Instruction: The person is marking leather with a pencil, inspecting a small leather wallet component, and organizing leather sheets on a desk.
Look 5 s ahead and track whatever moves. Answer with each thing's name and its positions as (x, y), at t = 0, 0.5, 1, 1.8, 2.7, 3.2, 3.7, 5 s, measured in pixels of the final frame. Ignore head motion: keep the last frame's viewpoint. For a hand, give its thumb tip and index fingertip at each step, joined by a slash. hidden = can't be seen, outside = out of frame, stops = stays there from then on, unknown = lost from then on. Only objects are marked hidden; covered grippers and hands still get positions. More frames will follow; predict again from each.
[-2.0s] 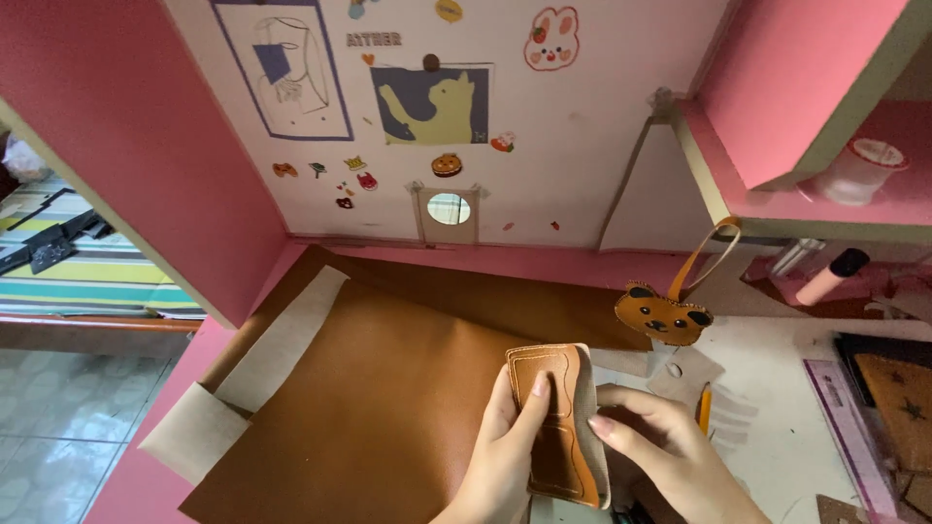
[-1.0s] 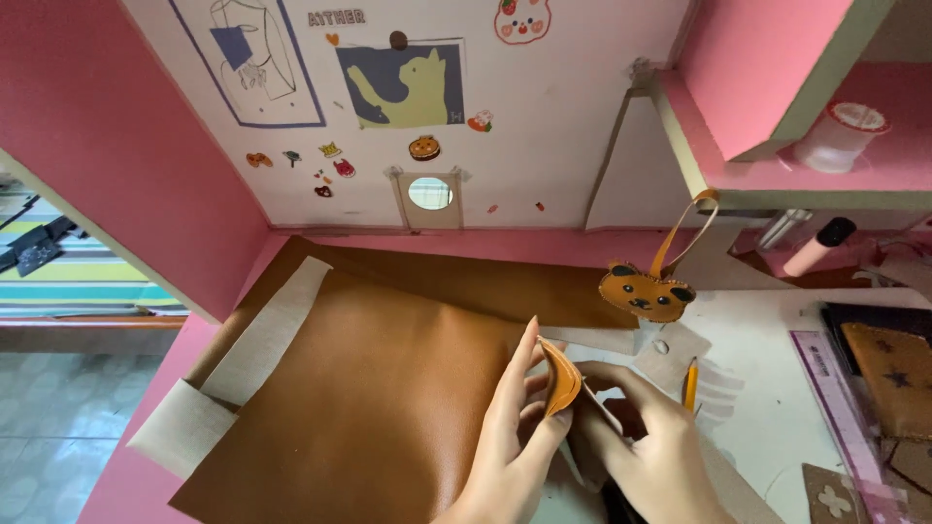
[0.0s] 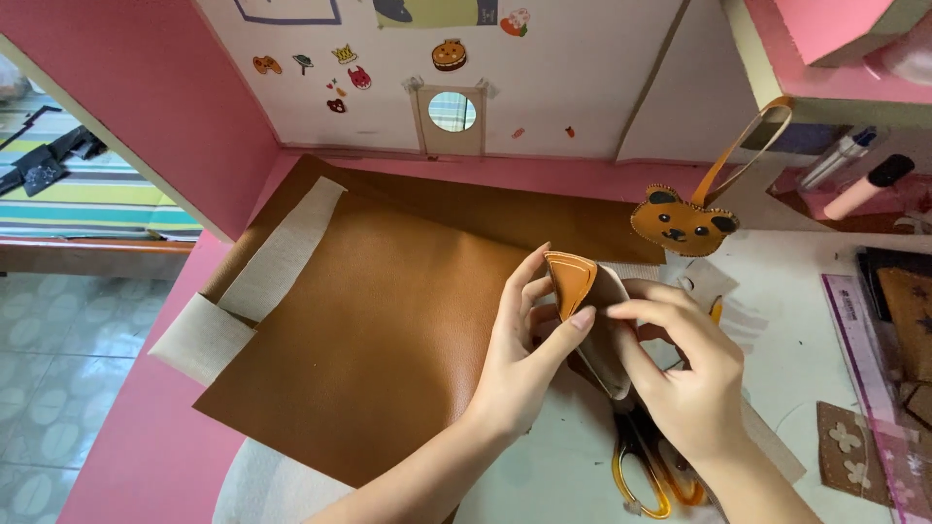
small stitched brown leather wallet piece: (587, 317) (586, 329) (591, 324) (593, 323) (586, 316) (584, 330) (588, 338) (601, 341)
left hand: (582, 316)/(549, 249) (559, 299)/(560, 251) (559, 303)/(561, 244) (557, 295)/(577, 254) (558, 298)/(588, 263) (552, 292)/(589, 268) (549, 294)/(592, 262) (582, 315)/(617, 296)
right hand: (621, 319)/(613, 313) (617, 325)/(612, 293) (625, 321)/(597, 276) (616, 305)/(617, 323) (612, 329)/(608, 305) (601, 343)/(588, 310) (591, 354)/(571, 310) (627, 324)/(578, 289)

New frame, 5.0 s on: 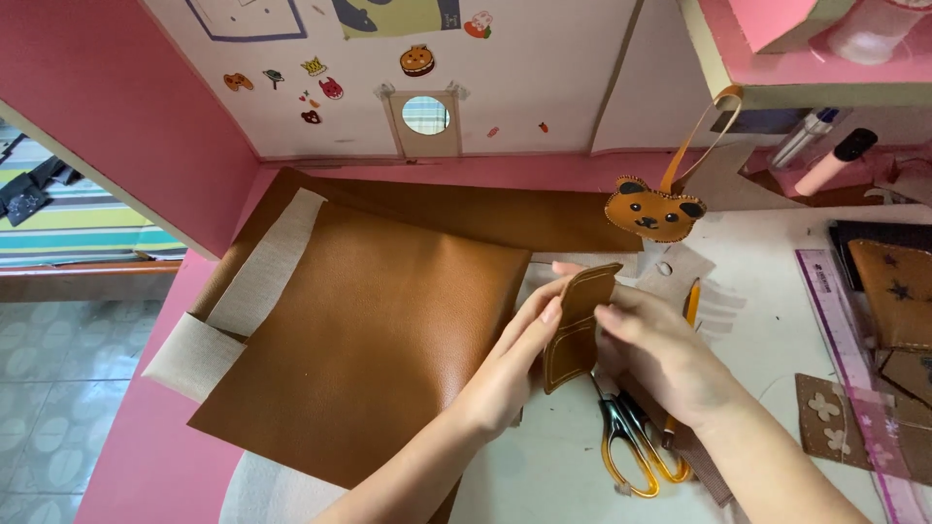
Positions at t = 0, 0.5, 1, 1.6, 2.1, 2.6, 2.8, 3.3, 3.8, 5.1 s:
small stitched brown leather wallet piece: (577, 326) (561, 301) (511, 270) (523, 270) (538, 283) (545, 289) (532, 286) (533, 294) (577, 325) (591, 323)
left hand: (555, 303)/(591, 282) (534, 290)/(567, 277) (482, 277)/(496, 261) (494, 277)/(513, 251) (495, 280)/(514, 255) (489, 275)/(540, 276) (479, 267)/(579, 270) (479, 275)/(571, 268) (528, 290)/(580, 296) (581, 320)/(572, 363)
right hand: (600, 308)/(554, 277) (576, 317)/(587, 272) (579, 313)/(555, 297) (561, 331)/(548, 303) (547, 347)/(537, 325) (543, 356)/(533, 340) (539, 362)/(528, 332) (546, 337)/(538, 336) (581, 307)/(579, 279) (583, 296)/(598, 327)

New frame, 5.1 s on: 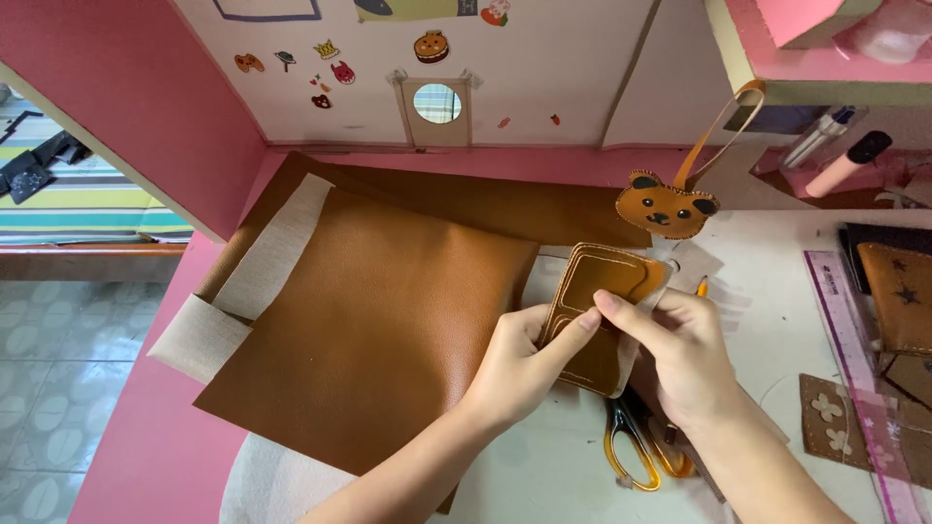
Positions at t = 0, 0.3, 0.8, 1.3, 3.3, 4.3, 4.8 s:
small stitched brown leather wallet piece: (603, 317) (611, 301) (625, 314) (610, 290) (560, 257) (580, 278) (575, 281)
left hand: (594, 314)/(583, 357) (586, 313)/(575, 360) (605, 326)/(590, 347) (587, 312)/(580, 271) (542, 280)/(534, 261) (541, 291)/(561, 287) (560, 300)/(567, 297)
right hand: (596, 290)/(610, 322) (623, 278)/(634, 321) (638, 272)/(637, 275) (637, 278)/(639, 273) (579, 291)/(583, 281) (598, 286)/(609, 230) (570, 308)/(590, 230)

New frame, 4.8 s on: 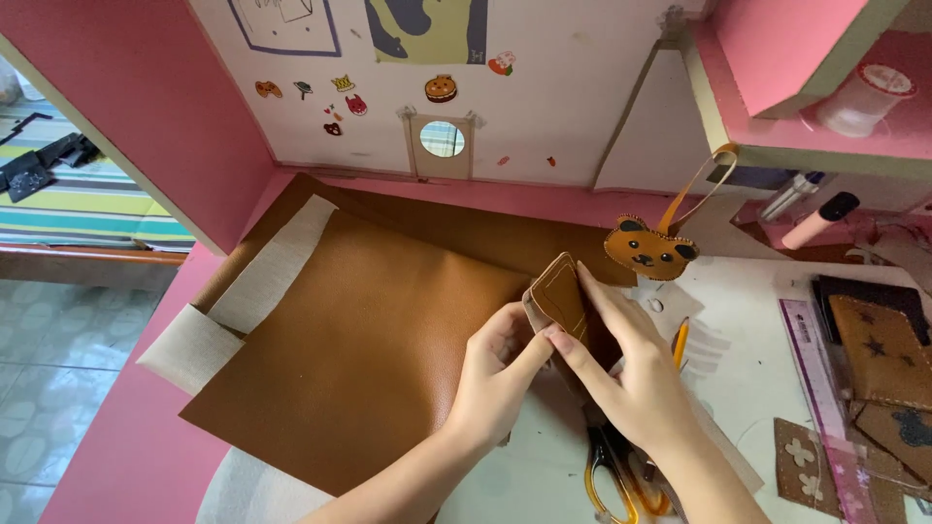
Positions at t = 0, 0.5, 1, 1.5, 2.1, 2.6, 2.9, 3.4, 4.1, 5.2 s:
small stitched brown leather wallet piece: (565, 313) (549, 311) (537, 333) (543, 353) (596, 323) (582, 313) (592, 320) (918, 396) (926, 433) (926, 433)
orange pencil: (679, 349) (679, 349) (679, 349) (679, 349) (679, 349) (679, 349) (679, 349) (679, 349) (674, 388) (787, 423)
left hand: (550, 330)/(556, 328) (546, 337)/(547, 291) (534, 341)/(539, 349) (543, 338)/(540, 341) (550, 323)/(564, 315) (568, 343)/(563, 311) (569, 346)/(559, 316) (586, 371)/(604, 369) (616, 411)/(621, 407) (630, 461)/(633, 450)
right hand: (559, 338)/(580, 266) (565, 346)/(571, 278) (562, 348)/(556, 286) (572, 335)/(562, 295) (616, 305)/(622, 299) (613, 312)/(609, 308) (637, 317)/(623, 306) (928, 415)/(927, 380) (652, 454)/(676, 402) (794, 486)/(805, 453)

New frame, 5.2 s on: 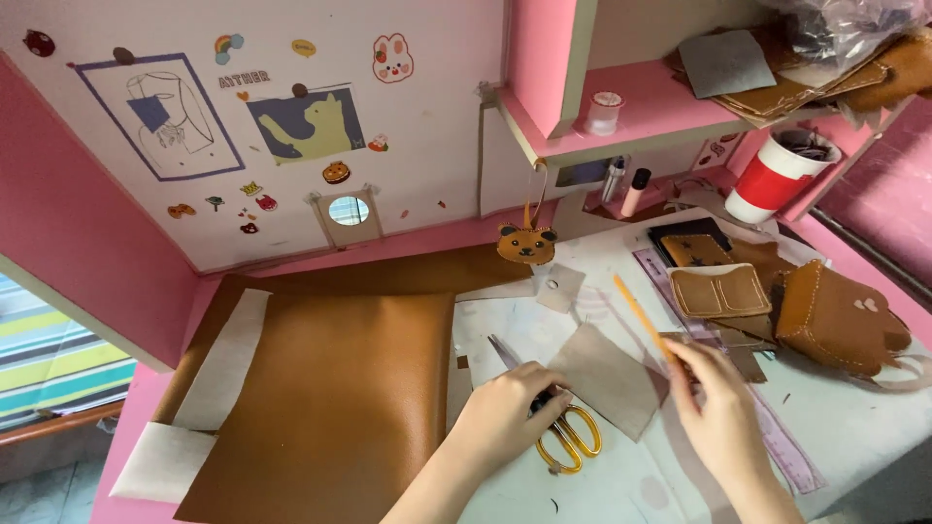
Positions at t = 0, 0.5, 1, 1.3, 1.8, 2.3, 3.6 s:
orange pencil: (650, 326) (639, 337) stops
orange-handled scissors: (545, 410) (567, 432) stops
large brown leather sheet with beige backing: (335, 400) (335, 400) (335, 400) (335, 400) (335, 400) (335, 400) (351, 418)
left hand: (565, 398)/(567, 392) (526, 347)/(532, 333) (489, 294)/(483, 259) (479, 294)/(483, 271) (461, 318)/(479, 295) (333, 488)/(308, 434) (439, 483)/(451, 460)
right hand: (675, 370)/(671, 344) (665, 386)/(667, 357) (673, 372)/(670, 361) (678, 369)/(673, 362) (673, 365)/(671, 357) (645, 359)/(639, 349) (643, 370)/(637, 354)

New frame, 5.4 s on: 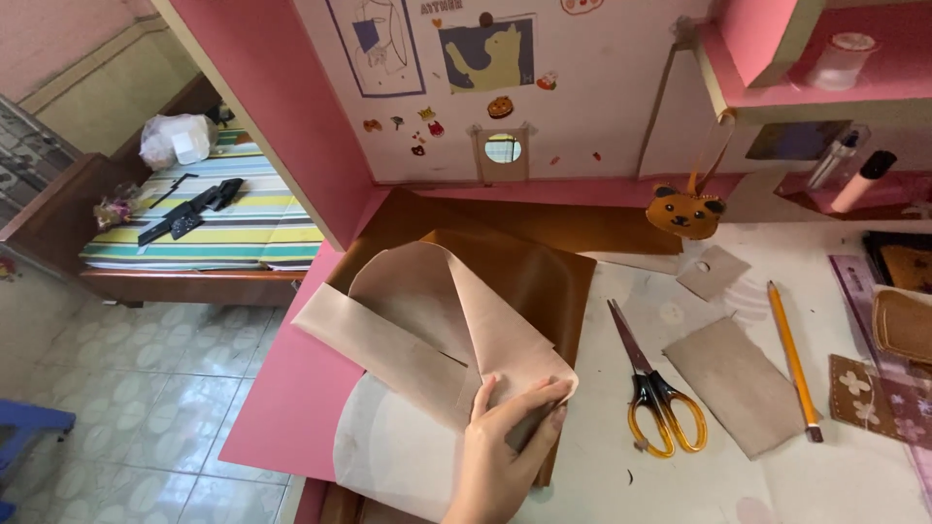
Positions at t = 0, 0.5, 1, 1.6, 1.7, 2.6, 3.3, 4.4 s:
large brown leather sheet with beige backing: (473, 327) (482, 326) (463, 325) (505, 334) (517, 337) (533, 298) (495, 319) (463, 319)
left hand: (557, 415)/(568, 395) (539, 406)/(544, 383) (430, 376)/(455, 324) (511, 376)/(559, 329) (481, 363)/(503, 317) (362, 242)/(360, 244) (419, 348)/(410, 322) (438, 384)/(376, 307)

